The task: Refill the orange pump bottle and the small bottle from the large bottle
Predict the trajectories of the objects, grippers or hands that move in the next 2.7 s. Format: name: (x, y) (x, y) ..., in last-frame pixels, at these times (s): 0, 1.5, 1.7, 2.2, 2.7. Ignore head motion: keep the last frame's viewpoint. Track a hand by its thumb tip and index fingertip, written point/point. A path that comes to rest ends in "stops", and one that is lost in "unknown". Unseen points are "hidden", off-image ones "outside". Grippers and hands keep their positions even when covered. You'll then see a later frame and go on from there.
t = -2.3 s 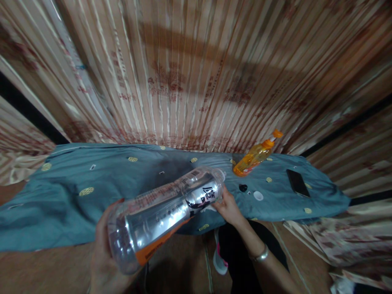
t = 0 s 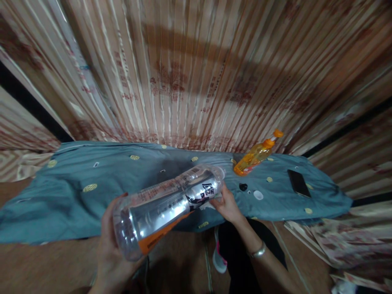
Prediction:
large clear bottle with silver and orange label: (168, 208) (177, 203) (178, 204) (175, 210) (172, 212)
left hand: (155, 233)/(127, 198) (169, 239)/(131, 203) (169, 236)/(131, 203) (169, 237)/(128, 216) (166, 235)/(129, 219)

